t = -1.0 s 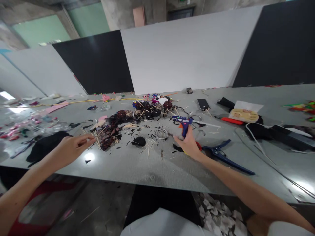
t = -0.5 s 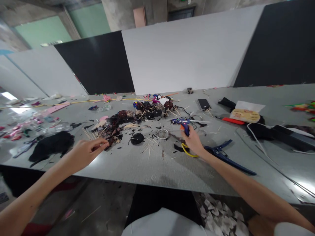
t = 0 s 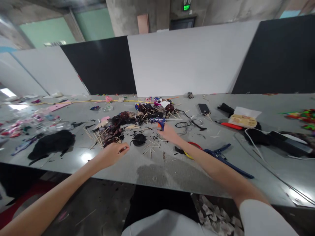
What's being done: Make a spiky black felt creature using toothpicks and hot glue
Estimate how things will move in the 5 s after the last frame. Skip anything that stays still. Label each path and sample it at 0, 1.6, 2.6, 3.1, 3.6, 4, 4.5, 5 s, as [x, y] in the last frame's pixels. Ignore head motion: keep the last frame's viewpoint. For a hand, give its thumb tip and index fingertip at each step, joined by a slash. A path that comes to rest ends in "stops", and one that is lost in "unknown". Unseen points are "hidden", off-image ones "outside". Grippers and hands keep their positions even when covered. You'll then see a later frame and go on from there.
blue hot glue gun: [160, 122] [173, 117] [200, 127] [197, 127] [196, 129] [188, 131] [181, 136] [179, 138]
black felt circle: [139, 140] [139, 140] [139, 136] [157, 138] [167, 148] stops
wooden toothpick: [136, 140] [136, 140] [137, 135] [155, 141] [165, 148] stops
left hand: [129, 149]/[129, 152] [95, 153]/[97, 152] [138, 132]/[138, 133] [156, 134]/[155, 135] [167, 143]/[168, 144] [160, 147]/[163, 147] [159, 153]/[164, 153] [157, 152]/[162, 155]
right hand: [158, 131]/[161, 127] [168, 122]/[170, 123] [195, 132]/[201, 132] [191, 133]/[199, 132] [192, 133]/[199, 133] [187, 136]/[191, 130] [182, 141]/[184, 134] [181, 142]/[183, 138]

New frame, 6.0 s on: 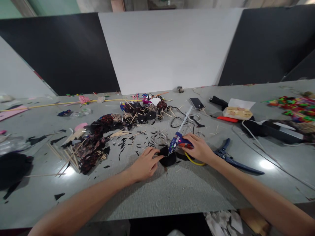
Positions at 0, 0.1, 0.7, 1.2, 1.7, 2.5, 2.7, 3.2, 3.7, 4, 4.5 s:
right hand: [181, 146]/[181, 140] [181, 146]/[181, 141] [181, 146]/[181, 141] [181, 146]/[181, 142] [182, 145]/[181, 142] [183, 145]/[181, 141] [183, 145]/[181, 141] [184, 145]/[182, 140] [185, 145]/[182, 140] stops

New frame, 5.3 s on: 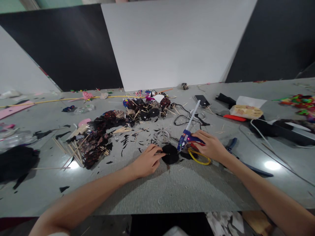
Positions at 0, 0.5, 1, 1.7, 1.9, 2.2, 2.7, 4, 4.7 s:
blue hot glue gun: [186, 138] [186, 138] [194, 130] [209, 117] [219, 114] [214, 115] [206, 119] [202, 119] [201, 121]
black felt circle: [170, 154] [170, 154] [171, 153] [175, 151] [175, 152] [178, 156] [177, 156] [171, 152] [167, 158]
wooden toothpick: [167, 154] [167, 154] [167, 153] [171, 152] [171, 154] [172, 157] [171, 157] hidden [167, 164]
left hand: [159, 160]/[168, 155] [158, 160]/[167, 155] [158, 159]/[167, 150] [161, 162]/[171, 156] [160, 164]/[171, 161] [162, 160]/[168, 158] [162, 161]/[165, 159] [161, 161]/[164, 155] [161, 173]/[163, 170]
right hand: [194, 141]/[190, 137] [195, 141]/[191, 137] [197, 135]/[197, 129] [207, 123]/[210, 119] [212, 120]/[216, 118] [208, 122]/[213, 118] [204, 125]/[207, 121] [202, 128]/[203, 122] [201, 129]/[201, 123]

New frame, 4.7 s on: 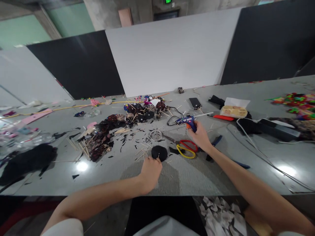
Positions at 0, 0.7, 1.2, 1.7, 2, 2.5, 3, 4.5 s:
wooden toothpick: hidden hidden [150, 150] [145, 133] [157, 134] [159, 141] [161, 146] [162, 149]
left hand: [153, 166]/[156, 164] [144, 139]/[143, 141] [148, 150]/[148, 152] [140, 138]/[148, 134] [159, 136]/[161, 133] [160, 139]/[159, 137] [162, 144]/[163, 141] [164, 146]/[165, 143]

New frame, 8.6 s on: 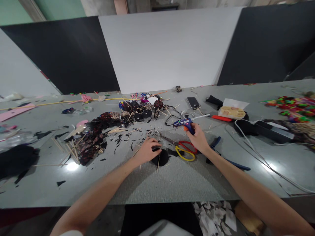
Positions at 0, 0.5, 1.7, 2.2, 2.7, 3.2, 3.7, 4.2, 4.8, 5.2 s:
blue hot glue gun: [187, 123] [187, 123] [187, 124] [187, 124] [187, 124] [186, 124] [181, 127] [172, 138] [171, 141] [169, 142]
left hand: [161, 150]/[163, 147] [161, 151]/[163, 147] [161, 151]/[162, 147] [161, 151]/[162, 147] [161, 150]/[162, 146] [160, 148]/[162, 146] [154, 142]/[158, 141] stops
right hand: [186, 130]/[188, 125] [186, 131]/[188, 125] [186, 130]/[188, 125] [186, 131]/[188, 125] [186, 131]/[188, 126] [186, 131]/[188, 126] [182, 135]/[183, 128] [175, 143]/[176, 137] [175, 148]/[173, 139] [174, 149]/[171, 141]

